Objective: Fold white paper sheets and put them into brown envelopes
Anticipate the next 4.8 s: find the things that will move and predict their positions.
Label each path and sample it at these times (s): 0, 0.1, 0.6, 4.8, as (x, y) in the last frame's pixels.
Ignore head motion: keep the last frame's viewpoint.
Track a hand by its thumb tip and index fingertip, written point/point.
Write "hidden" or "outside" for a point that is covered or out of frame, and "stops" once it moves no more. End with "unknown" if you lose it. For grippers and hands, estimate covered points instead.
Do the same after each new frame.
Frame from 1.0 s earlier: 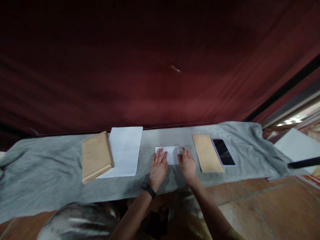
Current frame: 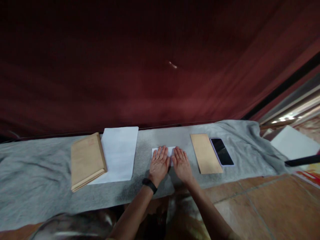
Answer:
left hand: (168, 159)/(168, 149) (167, 160)/(168, 149) (164, 161)/(162, 150) (168, 170)/(167, 157)

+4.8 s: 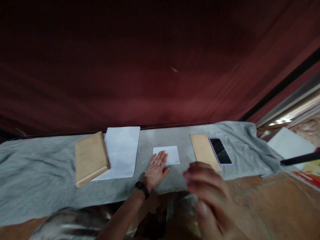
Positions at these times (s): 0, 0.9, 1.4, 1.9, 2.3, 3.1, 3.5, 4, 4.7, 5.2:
left hand: (168, 168)/(168, 156) (158, 157)/(154, 146) (164, 162)/(162, 150) (164, 163)/(159, 152) (158, 163)/(154, 153) (158, 158)/(162, 156) (161, 173)/(165, 167) (166, 166)/(164, 154) stops

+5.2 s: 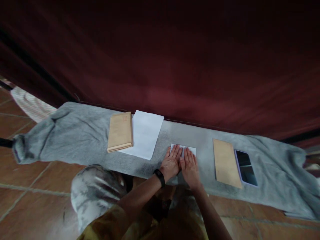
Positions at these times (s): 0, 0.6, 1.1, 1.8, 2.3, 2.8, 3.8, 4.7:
left hand: (182, 161)/(182, 150) (177, 160)/(174, 148) (180, 165)/(180, 153) (178, 165)/(180, 154) (183, 161)/(182, 149) (180, 157)/(177, 145) (173, 160)/(172, 149) (176, 170)/(179, 158)
right hand: (183, 161)/(185, 150) (188, 161)/(194, 152) (189, 162)/(195, 152) (183, 155)/(187, 146) (188, 157)/(194, 148) (188, 156)/(194, 147) (185, 160)/(192, 151) (181, 157)/(184, 148)

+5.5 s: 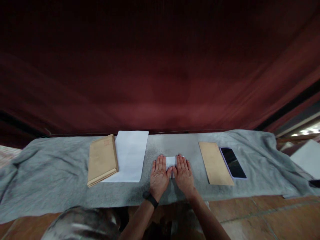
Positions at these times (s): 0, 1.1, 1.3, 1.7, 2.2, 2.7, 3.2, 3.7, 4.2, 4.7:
folded white paper sheet: (171, 166) (174, 168) (174, 168) (174, 167) (173, 166) (174, 175) (175, 175) stops
left hand: (169, 169)/(165, 158) (173, 172)/(169, 159) (174, 172)/(170, 160) (173, 176)/(174, 166) (166, 179)/(173, 171) (167, 165)/(166, 164) (163, 175)/(162, 163) (172, 181)/(173, 169) (173, 181)/(170, 167) (175, 179)/(172, 167)
right hand: (175, 168)/(177, 157) (178, 183)/(180, 169) (178, 183)/(179, 169) (178, 183)/(179, 169) (180, 180)/(179, 169) (187, 170)/(187, 173) (187, 173)/(188, 169) (188, 174)/(188, 168) (180, 177)/(181, 165) (183, 178)/(186, 166)

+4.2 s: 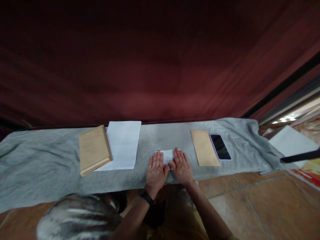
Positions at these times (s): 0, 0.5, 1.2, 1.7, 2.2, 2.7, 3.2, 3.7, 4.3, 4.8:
left hand: (166, 166)/(163, 154) (168, 164)/(164, 154) (162, 169)/(162, 156) (169, 166)/(169, 154) (168, 163)/(165, 152) (167, 172)/(168, 161) (166, 173)/(168, 162) (163, 154)/(166, 152) (164, 166)/(167, 164) (162, 172)/(167, 168)
right hand: (172, 162)/(173, 151) (175, 163)/(178, 152) (168, 167)/(169, 156) (175, 171)/(176, 159) (175, 171)/(176, 159) (175, 170)/(176, 158) (173, 173)/(174, 162) (175, 173)/(176, 162) (182, 171)/(185, 159) (171, 161)/(170, 152)

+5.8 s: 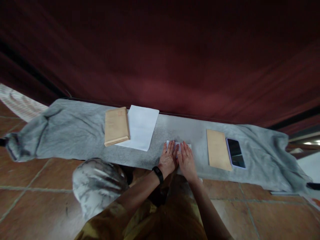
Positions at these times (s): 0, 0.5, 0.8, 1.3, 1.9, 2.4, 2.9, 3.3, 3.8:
left hand: (178, 158)/(178, 146) (176, 156)/(176, 145) (175, 154)/(172, 142) (169, 155)/(168, 144) (169, 154)/(167, 143) (179, 171)/(179, 157) (169, 165)/(171, 155) (164, 161)/(173, 156) (172, 155)/(174, 155)
right hand: (180, 155)/(182, 144) (181, 155)/(184, 145) (182, 154)/(186, 145) (184, 155)/(190, 146) (180, 167)/(184, 156) (183, 168)/(187, 157) (183, 168)/(187, 156) (183, 168)/(187, 157) (193, 164)/(190, 157)

